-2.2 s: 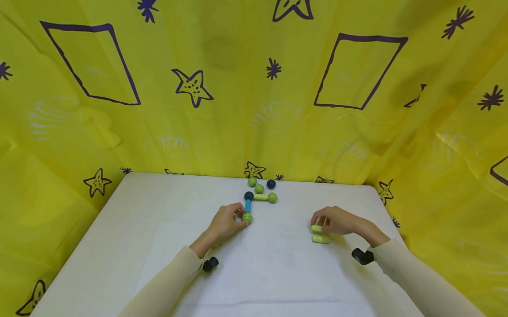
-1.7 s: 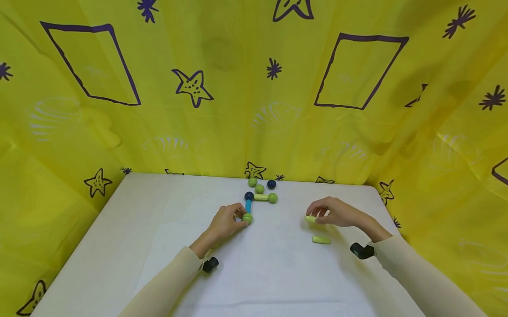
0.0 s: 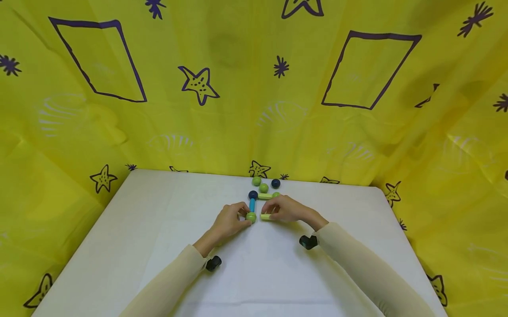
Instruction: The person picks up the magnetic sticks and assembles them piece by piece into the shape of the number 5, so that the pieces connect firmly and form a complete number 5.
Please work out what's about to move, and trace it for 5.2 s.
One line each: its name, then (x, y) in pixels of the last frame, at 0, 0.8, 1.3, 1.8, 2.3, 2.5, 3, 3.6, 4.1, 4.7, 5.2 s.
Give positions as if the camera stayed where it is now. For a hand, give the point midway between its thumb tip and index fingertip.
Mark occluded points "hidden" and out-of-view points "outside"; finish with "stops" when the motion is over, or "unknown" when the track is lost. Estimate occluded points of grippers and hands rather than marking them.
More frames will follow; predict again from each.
dark blue magnetic ball: (275, 183) (275, 183) (275, 183) (275, 183) (275, 183) (275, 183) (275, 184) (276, 184) (282, 187) (301, 192) (292, 203)
right hand: (270, 217) (266, 218) (268, 217) (281, 204) (284, 187) (283, 185) (280, 185) (280, 186) (286, 188) (305, 195) (297, 205)

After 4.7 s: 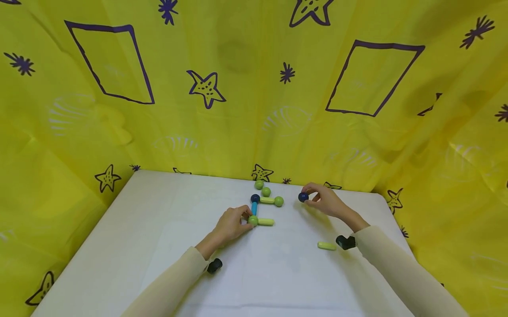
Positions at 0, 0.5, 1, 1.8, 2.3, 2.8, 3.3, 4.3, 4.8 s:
dark blue magnetic ball: (303, 196) (295, 207) (285, 219) (279, 222) stops
right hand: (307, 199) (300, 209) (289, 220) (283, 223) (283, 223) (287, 224) (308, 230) (325, 247) (325, 246)

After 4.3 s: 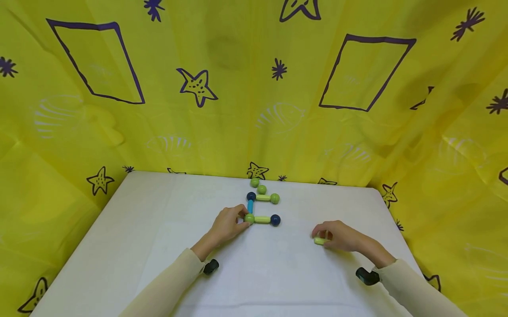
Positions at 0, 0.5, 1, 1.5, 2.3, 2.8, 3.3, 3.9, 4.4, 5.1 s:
light green magnetic stick: (321, 241) (321, 240) (319, 228) (317, 221) (297, 232) (283, 235) (279, 232) stops
right hand: (321, 243) (321, 242) (321, 228) (319, 222) (299, 232) (286, 233) (281, 231) stops

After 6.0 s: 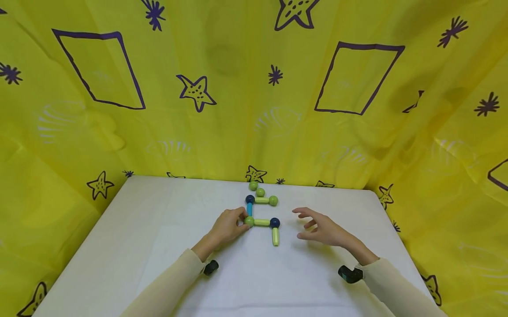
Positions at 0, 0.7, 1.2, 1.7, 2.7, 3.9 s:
right hand: (299, 224) (291, 204) (274, 194) (265, 191) (260, 192) (272, 195)

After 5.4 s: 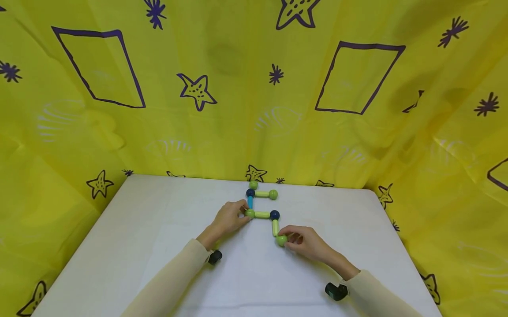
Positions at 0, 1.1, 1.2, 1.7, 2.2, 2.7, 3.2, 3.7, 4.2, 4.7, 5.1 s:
left hand: (253, 215) (261, 212) (263, 213) (274, 223) (279, 229) (281, 233) (282, 230) stops

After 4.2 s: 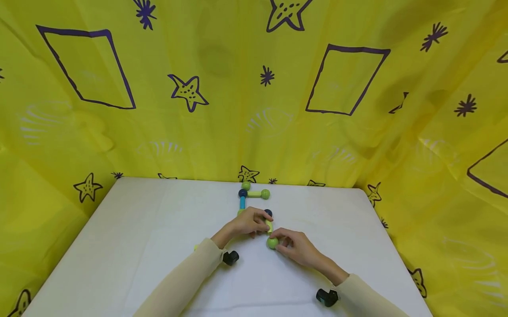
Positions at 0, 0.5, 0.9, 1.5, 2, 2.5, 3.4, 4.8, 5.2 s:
light green magnetic stick: (204, 249) (204, 249) (204, 249) (204, 249) (204, 249) (204, 249) (204, 247) (210, 243) (222, 239)
left hand: (275, 227) (275, 227) (275, 227) (270, 223) (245, 213) (221, 228) (210, 249) (217, 246) (229, 242)

